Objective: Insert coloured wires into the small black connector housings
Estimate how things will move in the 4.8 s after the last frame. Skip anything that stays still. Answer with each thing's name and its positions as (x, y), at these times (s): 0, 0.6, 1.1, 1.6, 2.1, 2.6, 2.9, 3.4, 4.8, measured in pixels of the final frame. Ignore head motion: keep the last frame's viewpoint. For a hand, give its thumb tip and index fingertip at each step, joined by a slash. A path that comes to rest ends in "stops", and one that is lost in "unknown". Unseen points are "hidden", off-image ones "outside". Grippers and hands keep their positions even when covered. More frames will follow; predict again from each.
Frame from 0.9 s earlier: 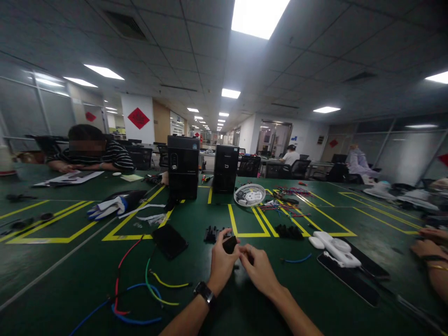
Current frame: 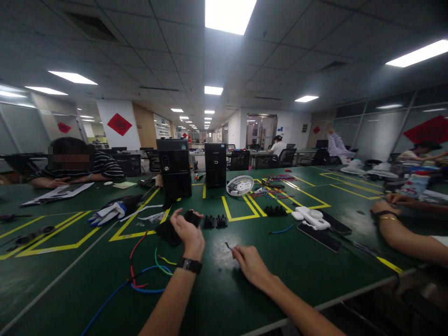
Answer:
black connector housing: (193, 219) (230, 235) (233, 220) stops
black connector housing: (270, 211) (270, 211) (270, 211) (265, 211) (233, 240) (225, 233) (225, 232) (227, 232) (179, 221)
short blue wire: (282, 231) (282, 231) (282, 231) (282, 231) (286, 227) (244, 229) (230, 228) (232, 229) (199, 244)
short blue wire: (230, 248) (175, 276) stops
left hand: (185, 216)/(182, 209) (222, 215)/(227, 220) (238, 235)/(240, 228) (241, 237)/(242, 232) (226, 225)/(231, 224) (218, 222)/(226, 224) (219, 223)/(226, 222) (221, 222)/(227, 221) (171, 213)/(178, 207)
right hand: (232, 245)/(230, 257) (228, 244)/(226, 219) (234, 227)/(229, 208) (260, 215)/(258, 213) (262, 230)/(255, 221) (246, 228)/(245, 231) (228, 227)/(230, 232) (230, 227)/(232, 231) (208, 231)/(202, 228)

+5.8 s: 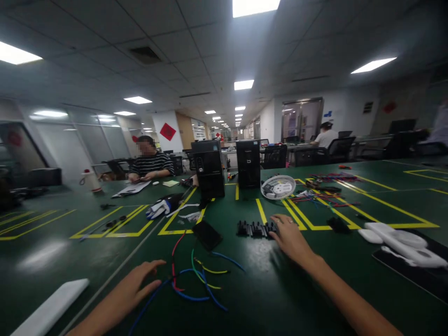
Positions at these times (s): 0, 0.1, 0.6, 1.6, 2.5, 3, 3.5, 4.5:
black connector housing: (339, 225) (339, 225) (339, 225) (339, 225) (339, 225) (337, 221) (250, 240) (223, 239)
red wire: (173, 259) (173, 259) (174, 248) (169, 274) (388, 333) (377, 283) (374, 283) (276, 284)
green wire: (196, 272) (196, 272) (199, 271) (204, 270) (320, 269) stops
long blue wire: (178, 273) (178, 273) (173, 317) (203, 299) (379, 303) stops
left hand: (160, 279)/(163, 263) (159, 289)/(164, 271) (169, 281)/(178, 277) (110, 282)/(127, 271) (331, 228)/(329, 227) (352, 229)/(340, 218) (267, 242)/(252, 230) (225, 241)/(224, 231)
right hand: (265, 234)/(262, 221) (235, 253)/(237, 235) (164, 291)/(177, 270) (220, 288)/(214, 290) (332, 238)/(323, 242) (371, 228)/(356, 234) (368, 220)/(353, 221) (231, 249)/(236, 256)

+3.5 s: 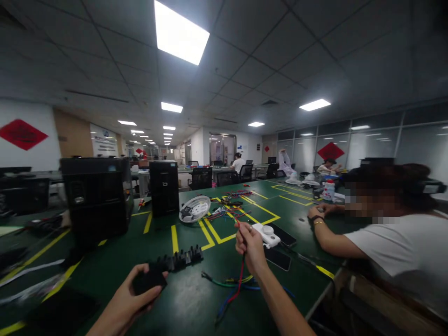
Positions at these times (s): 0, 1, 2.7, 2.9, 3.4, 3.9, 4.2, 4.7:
black connector housing: (180, 260) (180, 260) (180, 260) (184, 257) (195, 250) (228, 236) stops
black connector housing: (194, 256) (194, 256) (194, 256) (194, 256) (208, 244) (238, 232) stops
black connector housing: (148, 281) (94, 303) (52, 291) (130, 285) (144, 265) (192, 249) (188, 247) (143, 273)
black connector housing: (145, 267) (145, 267) (145, 267) (145, 267) (162, 262) (207, 244) stops
black connector housing: (165, 264) (165, 264) (165, 264) (169, 262) (180, 256) (218, 240) stops
red wire: (242, 273) outside hidden hidden hidden hidden hidden hidden
yellow-green wire: (239, 281) (239, 281) (239, 281) (239, 281) (239, 281) (245, 269) (248, 263) (217, 269)
left hand: (167, 274)/(153, 265) (96, 303)/(99, 286) outside/(46, 261) (113, 264)/(132, 262) (144, 268)/(149, 250) (190, 258)/(191, 247) (191, 256)/(190, 241) (153, 280)/(144, 262)
right hand: (240, 222)/(235, 225) (107, 311)/(117, 317) unknown

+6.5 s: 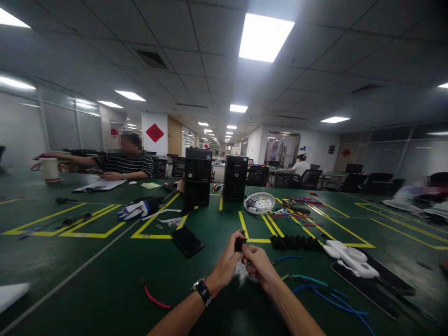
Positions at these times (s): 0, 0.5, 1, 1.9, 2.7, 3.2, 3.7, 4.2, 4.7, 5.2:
black connector housing: (239, 245) (223, 239) (191, 219) (193, 228) (219, 232) stops
black connector housing: (277, 243) (277, 243) (277, 243) (277, 243) (277, 243) (257, 238) (231, 244) (228, 243) (231, 245) (227, 240)
yellow-green wire: (244, 252) (226, 255) (200, 239) (188, 277) stops
short blue wire: (288, 257) (288, 257) (288, 257) (288, 257) (288, 257) (284, 261) (280, 265) (236, 242) (236, 247) (234, 249)
left hand: (242, 254)/(244, 239) (219, 226)/(223, 227) (190, 215)/(186, 209) (190, 213)/(189, 215) (204, 232)/(207, 229) (238, 234)/(240, 235) (226, 230)/(232, 230) (222, 230)/(227, 228) (229, 233)/(230, 231) (234, 239)/(230, 231)
right hand: (241, 243)/(248, 255) (227, 248)/(231, 264) (203, 243)/(203, 258) (205, 240)/(203, 220) (242, 234)/(236, 221) (260, 251)/(250, 228) (281, 264)/(278, 262) (235, 236)/(229, 238) (236, 246)/(231, 248) (237, 250)/(233, 252)

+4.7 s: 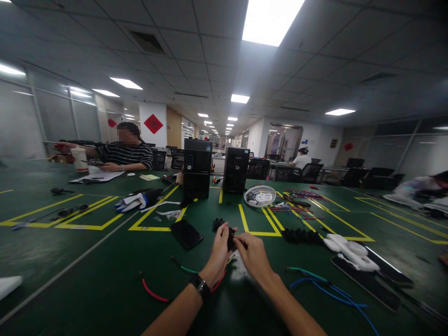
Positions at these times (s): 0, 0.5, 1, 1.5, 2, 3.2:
black connector housing: (231, 239) (227, 234) (226, 237) (201, 222) (246, 232) (230, 228)
black connector housing: (289, 235) (289, 235) (289, 235) (289, 235) (289, 235) (242, 248)
short blue wire: (236, 241) (235, 243) (234, 239) (208, 263) (197, 259) (197, 259)
left hand: (229, 227)/(229, 224) (234, 233)/(230, 224) (224, 224)/(225, 225) (190, 213)/(195, 214) (240, 218)/(238, 217) (239, 232)/(247, 237)
right hand: (236, 240)/(231, 242) (237, 244)/(233, 246) (235, 236)/(234, 244) (222, 249)/(215, 248) (245, 243)/(243, 222) (263, 253)/(253, 226)

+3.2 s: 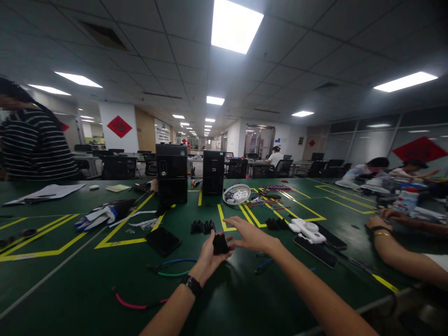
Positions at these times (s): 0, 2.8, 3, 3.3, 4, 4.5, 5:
black connector housing: (272, 224) (272, 224) (272, 224) (272, 224) (270, 220) (227, 246) (218, 239)
black connector housing: (221, 244) (161, 215) (187, 230) (223, 227) (216, 225) stops
green wire: (272, 252) (272, 252) (272, 252) (272, 252) (272, 252) (255, 243) (240, 236)
short blue wire: (263, 266) (176, 238) (189, 268) stops
left hand: (215, 229)/(223, 232) (146, 209)/(151, 197) (183, 218)/(184, 211) (201, 227)/(197, 218) (214, 243)/(218, 234) (218, 233)/(224, 235) (216, 230)/(217, 231)
right hand: (235, 243)/(225, 221) (181, 241)/(175, 236) (194, 242)/(191, 215) (224, 235)/(222, 221) (262, 223)/(259, 218) (244, 238)/(238, 227) (242, 237)/(239, 236)

